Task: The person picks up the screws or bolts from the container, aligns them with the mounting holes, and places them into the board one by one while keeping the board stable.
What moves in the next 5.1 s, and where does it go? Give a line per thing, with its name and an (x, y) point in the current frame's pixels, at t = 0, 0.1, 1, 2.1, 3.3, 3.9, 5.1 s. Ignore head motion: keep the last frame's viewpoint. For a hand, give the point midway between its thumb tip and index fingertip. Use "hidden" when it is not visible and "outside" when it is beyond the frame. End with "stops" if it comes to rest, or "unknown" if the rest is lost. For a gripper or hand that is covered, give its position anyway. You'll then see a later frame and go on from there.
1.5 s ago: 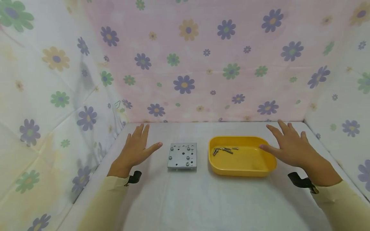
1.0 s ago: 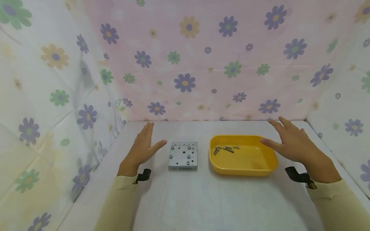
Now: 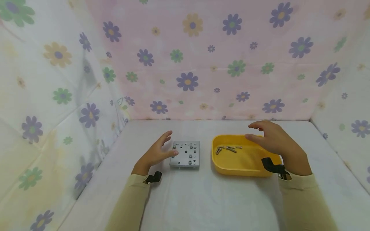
left hand: (172, 142) (172, 143) (172, 149) (172, 153) stops
right hand: (243, 132) (240, 131) (229, 138) (228, 144) (225, 150) (224, 151) (223, 152)

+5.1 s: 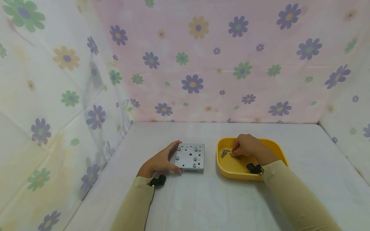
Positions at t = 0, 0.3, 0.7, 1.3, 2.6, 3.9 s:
silver metal screw: (231, 153) (231, 153) (232, 153) (232, 152) (226, 142) (205, 147)
right hand: (228, 155) (228, 155) (228, 155) (229, 153) (222, 139) (200, 145)

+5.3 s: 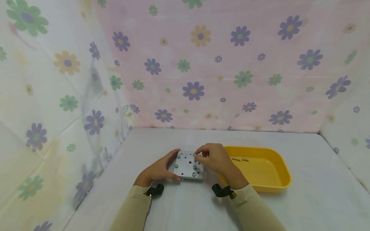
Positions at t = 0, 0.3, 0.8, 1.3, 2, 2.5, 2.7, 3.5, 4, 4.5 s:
right hand: (191, 156) (191, 157) (188, 157) (187, 157) (187, 159) (187, 160) (187, 161) stops

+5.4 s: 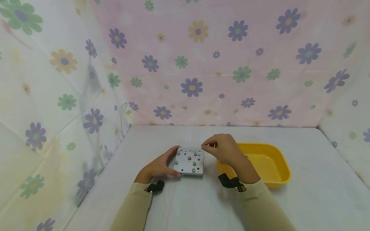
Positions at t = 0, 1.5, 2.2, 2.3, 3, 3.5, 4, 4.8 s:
right hand: (198, 149) (221, 145) (227, 144) (228, 144) (236, 149) (239, 153) (241, 156) (242, 157)

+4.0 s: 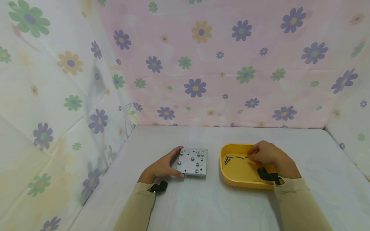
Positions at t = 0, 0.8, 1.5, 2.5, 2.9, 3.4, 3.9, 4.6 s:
silver metal screw: (247, 158) (247, 158) (249, 158) (249, 158) (245, 155) (240, 149) (236, 144) (227, 141)
right hand: (245, 157) (245, 158) (249, 159) (247, 160) (244, 156) (238, 150) (235, 144) (225, 140)

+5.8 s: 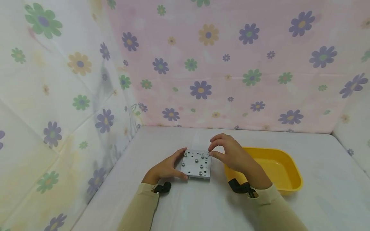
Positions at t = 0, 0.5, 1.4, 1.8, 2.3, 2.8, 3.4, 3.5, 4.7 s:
silver metal screw: (209, 155) (202, 159) (195, 165) (192, 167) (190, 169) stops
right hand: (206, 153) (198, 158) (191, 164) (188, 166) (186, 167) (186, 169) stops

